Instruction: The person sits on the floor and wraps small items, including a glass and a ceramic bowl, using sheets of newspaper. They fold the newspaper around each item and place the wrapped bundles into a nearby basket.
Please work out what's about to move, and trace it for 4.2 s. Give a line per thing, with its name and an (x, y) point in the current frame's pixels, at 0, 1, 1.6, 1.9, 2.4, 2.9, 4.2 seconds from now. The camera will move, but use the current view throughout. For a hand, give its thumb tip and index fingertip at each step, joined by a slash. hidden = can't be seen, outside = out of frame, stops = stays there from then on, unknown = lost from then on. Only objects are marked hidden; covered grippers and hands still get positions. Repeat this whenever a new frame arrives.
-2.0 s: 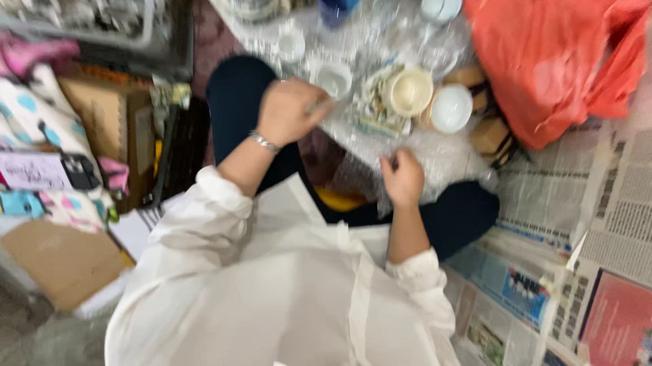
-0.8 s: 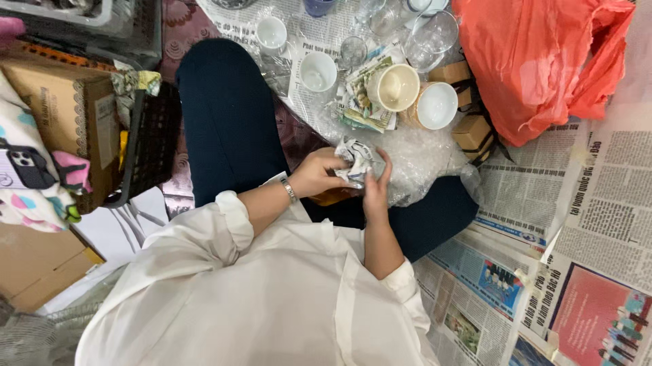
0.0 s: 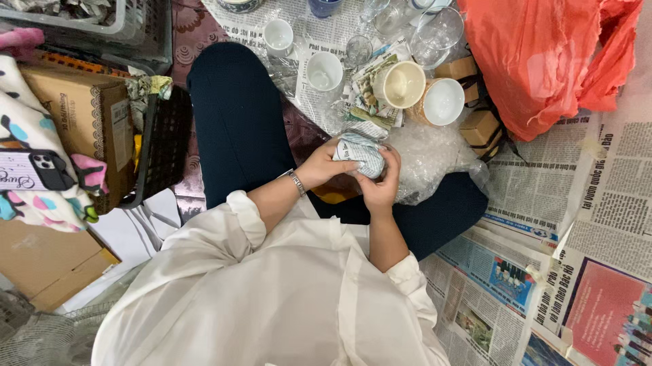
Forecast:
crumpled newspaper sheet: (360, 154) (385, 161) (372, 167) (372, 162) (369, 160) (369, 154) (366, 167)
small pink cup: hidden hidden hidden hidden hidden (369, 158) (356, 170)
left hand: (354, 166)/(361, 153) (348, 160)/(335, 160) (357, 168)/(357, 161) (344, 145)/(346, 148) (355, 153)/(354, 149) (350, 142)/(342, 121) (365, 194)/(373, 156)
right hand: (353, 171)/(380, 151) (401, 173)/(413, 149) (395, 166)/(393, 144) (398, 164)/(396, 144) (397, 164)/(393, 146) (409, 160)/(393, 146) (386, 163)/(373, 151)

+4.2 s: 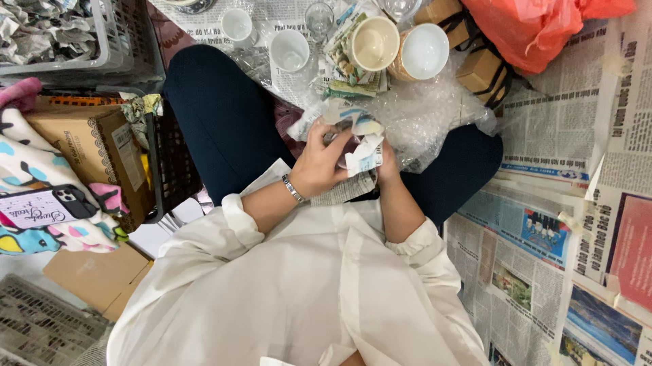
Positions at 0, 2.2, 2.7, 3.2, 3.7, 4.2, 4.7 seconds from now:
crumpled newspaper sheet: (357, 142) (339, 134) (351, 129) (420, 197) (428, 198) (430, 197) (424, 202)
right hand: (381, 133)/(366, 125) (377, 133)/(371, 127) (398, 135)/(382, 131) (455, 207)/(456, 183) (473, 213)/(473, 214) (458, 210)/(459, 214) (467, 199)/(485, 199)

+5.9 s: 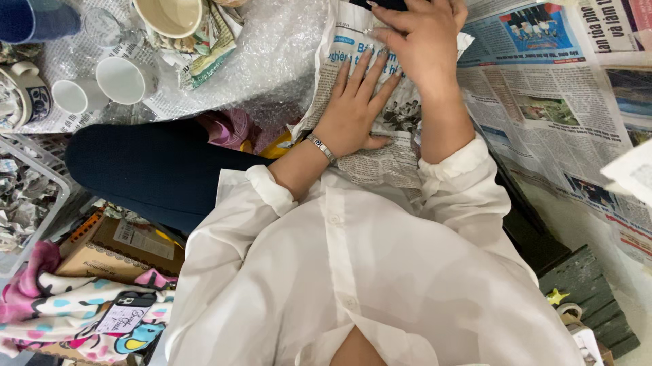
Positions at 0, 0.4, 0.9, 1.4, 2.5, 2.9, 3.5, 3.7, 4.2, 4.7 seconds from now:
crumpled newspaper sheet: (375, 102) (372, 97) (370, 95) (369, 91) (369, 89) (369, 87) (370, 88) (370, 87) (358, 104) (367, 110)
left hand: (387, 142)/(397, 73) (390, 142)/(397, 74) (388, 141)/(397, 73) (390, 140)/(397, 73) (390, 140)/(397, 73) (389, 141)/(397, 73) (386, 142)/(398, 73) (386, 142)/(399, 74) (385, 143)/(391, 88) (346, 177)/(358, 169)
right hand: (378, 34)/(380, 11) (386, 11)/(385, 4) (372, 29)/(370, 13) outside outside outside outside outside (393, 26)/(392, 22) (427, 148)/(433, 143)

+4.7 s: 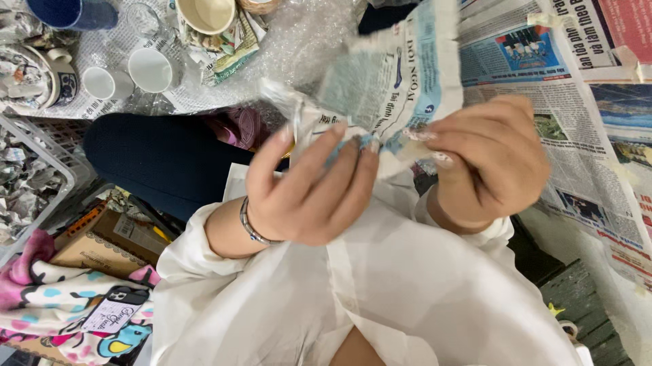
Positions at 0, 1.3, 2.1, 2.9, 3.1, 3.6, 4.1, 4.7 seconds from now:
crumpled newspaper sheet: (377, 97) (301, 92) (272, 66) (335, 133) (325, 121) (336, 141) (335, 136) (360, 123)
strip of masking tape: hidden (401, 128) (387, 118) (361, 125) (363, 123) (353, 113) (334, 110) (341, 95)
left hand: (353, 155)/(365, 149) (364, 153)/(343, 97) (337, 137)/(332, 124) (326, 134)/(321, 123) (341, 155)/(330, 123) (329, 123)/(332, 110) (317, 115)/(324, 111) (324, 160)/(325, 102)
right hand: (428, 135)/(434, 131) (445, 107)/(442, 120) (402, 120)/(426, 75) (389, 134)/(423, 111) (391, 135)/(422, 107) (373, 117)/(393, 93) (326, 156)/(342, 100) (342, 143)/(338, 118)

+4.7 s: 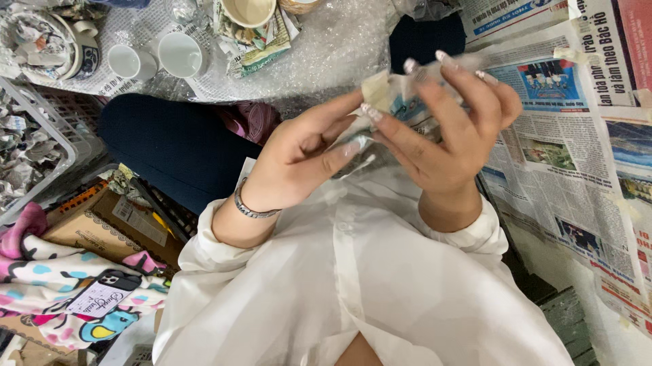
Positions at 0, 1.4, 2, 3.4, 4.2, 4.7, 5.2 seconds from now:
crumpled newspaper sheet: (392, 122) (408, 149) (305, 96) (413, 122) (391, 132) (388, 141) (395, 111)
strip of masking tape: (377, 91) (445, 57) outside hidden hidden hidden hidden
left hand: (349, 154)/(358, 97) (362, 146)/(351, 69) (269, 102)/(260, 83) (382, 130)/(373, 116) (343, 111)/(358, 93) (346, 132)/(368, 133) (357, 125)/(357, 118)
right hand: (371, 139)/(374, 114) (493, 64)/(491, 65) (436, 7)/outside (430, 144)/(430, 135) (432, 140)/(426, 133) (417, 163)/(419, 145) (449, 139)/(441, 131)

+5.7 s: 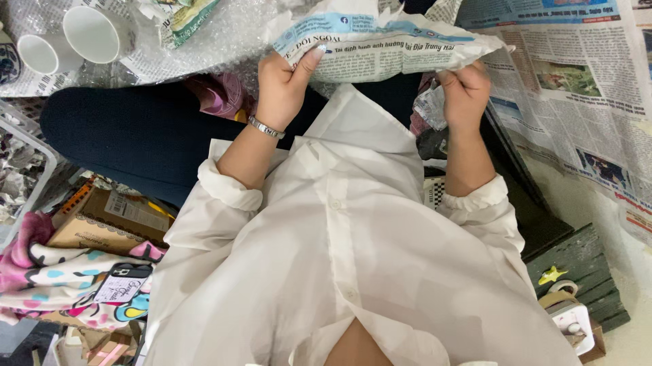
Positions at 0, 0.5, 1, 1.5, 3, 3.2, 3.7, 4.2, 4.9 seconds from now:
crumpled newspaper sheet: (377, 43) (375, 41) (369, 44) (370, 37) (369, 15) stops
left hand: (320, 53)/(319, 50) (315, 63)/(315, 58) (311, 31)/(308, 37) (302, 33)/(277, 21) (401, 81)/(405, 25) unknown
right hand: (436, 68)/(438, 58) (444, 63)/(441, 59) (434, 51)/(452, 30) (444, 43)/(460, 15) (445, 57)/(450, 42) (440, 55)/(448, 41) (453, 50)/(453, 42) (444, 49)/(448, 46) (452, 41)/(449, 42)

